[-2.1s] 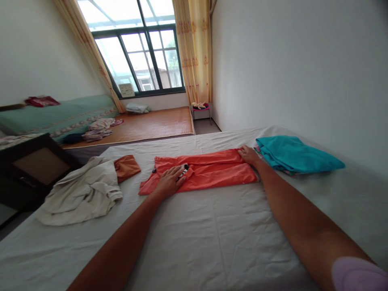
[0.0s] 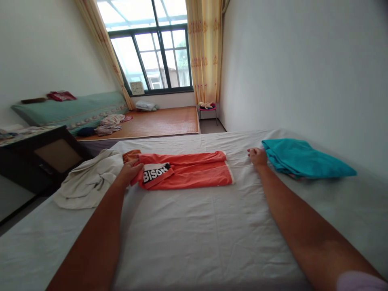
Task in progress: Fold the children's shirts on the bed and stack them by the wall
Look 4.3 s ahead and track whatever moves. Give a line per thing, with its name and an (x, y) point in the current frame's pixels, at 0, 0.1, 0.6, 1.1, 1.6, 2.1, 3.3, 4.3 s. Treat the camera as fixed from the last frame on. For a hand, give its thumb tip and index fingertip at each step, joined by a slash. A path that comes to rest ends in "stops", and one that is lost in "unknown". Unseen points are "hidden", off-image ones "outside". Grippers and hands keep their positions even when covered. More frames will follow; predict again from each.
coral red shirt: (183, 171) (188, 170) (216, 169) (214, 165) (204, 168) (205, 170) (203, 169) (196, 173)
left hand: (146, 163)/(147, 159) (154, 159)/(156, 155) (221, 155)/(219, 157) (204, 175)/(207, 169) (192, 173)/(195, 175) (195, 171)/(191, 162) (190, 169)/(190, 162) (190, 170)/(190, 164)
right hand: (251, 150)/(247, 151) (248, 150)/(245, 151) (248, 150)/(244, 152) (224, 150)/(220, 149) (216, 157)/(210, 152) (215, 161)/(215, 155) (219, 159)/(217, 153) (218, 161)/(220, 151)

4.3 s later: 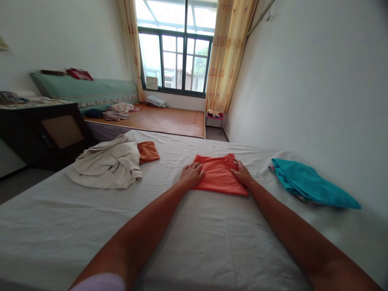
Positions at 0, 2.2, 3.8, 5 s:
coral red shirt: (218, 175) (321, 180) stops
white shirt with cartoon print: (109, 164) (109, 164) (162, 160) (214, 177)
left hand: (204, 171)/(203, 165) (201, 173)/(202, 169) (201, 144)/(204, 141) (189, 181)/(189, 180)
right hand: (230, 169)/(233, 159) (295, 182)/(296, 175) (226, 178)/(219, 172) (250, 168)/(247, 167)

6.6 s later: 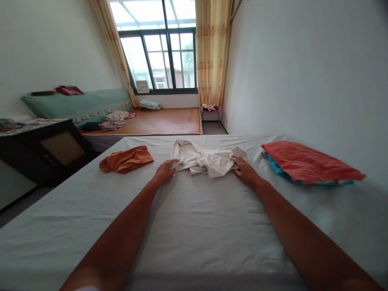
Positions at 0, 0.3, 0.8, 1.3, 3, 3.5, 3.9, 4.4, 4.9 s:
white shirt with cartoon print: (203, 160) (203, 162) (195, 174) (192, 173) (199, 181) stops
left hand: (177, 168)/(178, 160) (160, 159)/(162, 154) (163, 165)/(160, 171) (161, 172)/(166, 166) (155, 178)/(157, 175) (169, 155)/(172, 148) (173, 136)/(172, 137) (162, 173)/(164, 166) (158, 173)/(160, 167)
right hand: (234, 171)/(228, 161) (248, 158)/(244, 158) (233, 177)/(226, 168) (221, 179)/(221, 181) (243, 181)/(244, 188) (233, 183)/(233, 188) (232, 181)/(233, 186) (232, 174)/(228, 170) (238, 172)/(234, 165)

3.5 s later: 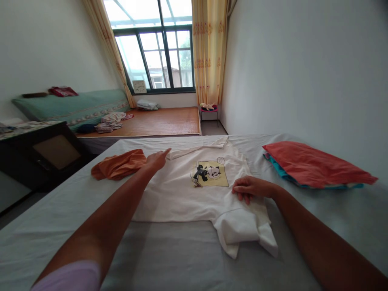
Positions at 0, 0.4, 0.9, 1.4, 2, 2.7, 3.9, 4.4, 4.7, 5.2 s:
white shirt with cartoon print: (199, 186) (197, 185) (199, 184) (199, 185) (201, 186) (200, 184) (201, 190) (201, 171) stops
left hand: (165, 160)/(169, 151) (170, 140)/(168, 140) (158, 180)/(160, 172) (154, 180)/(157, 173) (153, 181)/(156, 174) (148, 180)/(151, 174) (144, 203)/(149, 201) (155, 180)/(157, 170) (153, 185)/(157, 182) (154, 175)/(157, 173)
right hand: (234, 190)/(235, 195) (234, 188)/(235, 193) (233, 179)/(229, 175) (239, 177)/(234, 169) (244, 176)/(240, 170) (244, 176)/(239, 170) (259, 193)/(254, 199) (247, 180)/(246, 165) (251, 177)/(246, 172) (245, 170)/(240, 166)

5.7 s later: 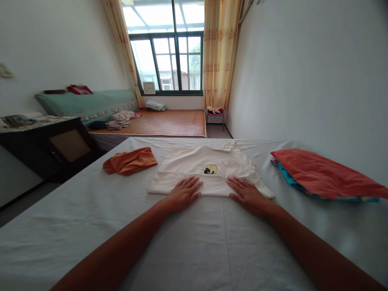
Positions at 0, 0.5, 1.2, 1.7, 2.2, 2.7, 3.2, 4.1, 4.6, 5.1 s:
left hand: (200, 194)/(203, 183) (175, 179)/(174, 171) (194, 187)/(194, 177) (182, 182)/(181, 173) (166, 175)/(168, 167) (181, 182)/(182, 173) (168, 175)/(168, 169) (181, 161)/(181, 157) (174, 149)/(175, 145) (191, 151)/(192, 147)
right hand: (232, 195)/(226, 182) (243, 184)/(242, 174) (224, 197)/(217, 184) (238, 187)/(236, 176) (252, 178)/(250, 169) (239, 187)/(235, 177) (250, 178)/(247, 170) (230, 167)/(229, 161) stops

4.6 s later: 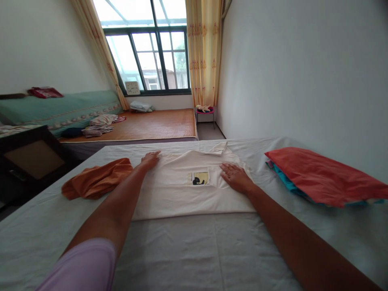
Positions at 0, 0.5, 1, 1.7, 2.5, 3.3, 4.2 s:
left hand: (158, 157)/(160, 152) (177, 160)/(178, 154) (165, 164)/(163, 158) (155, 164)/(156, 159) (153, 165)/(156, 161) (153, 165)/(155, 161) (154, 165)/(159, 163)
right hand: (223, 174)/(220, 166) (222, 174)/(220, 166) (222, 174)/(220, 166) (227, 171)/(227, 163) (221, 149)/(222, 150) (221, 153)/(219, 151) (241, 166)/(234, 161)

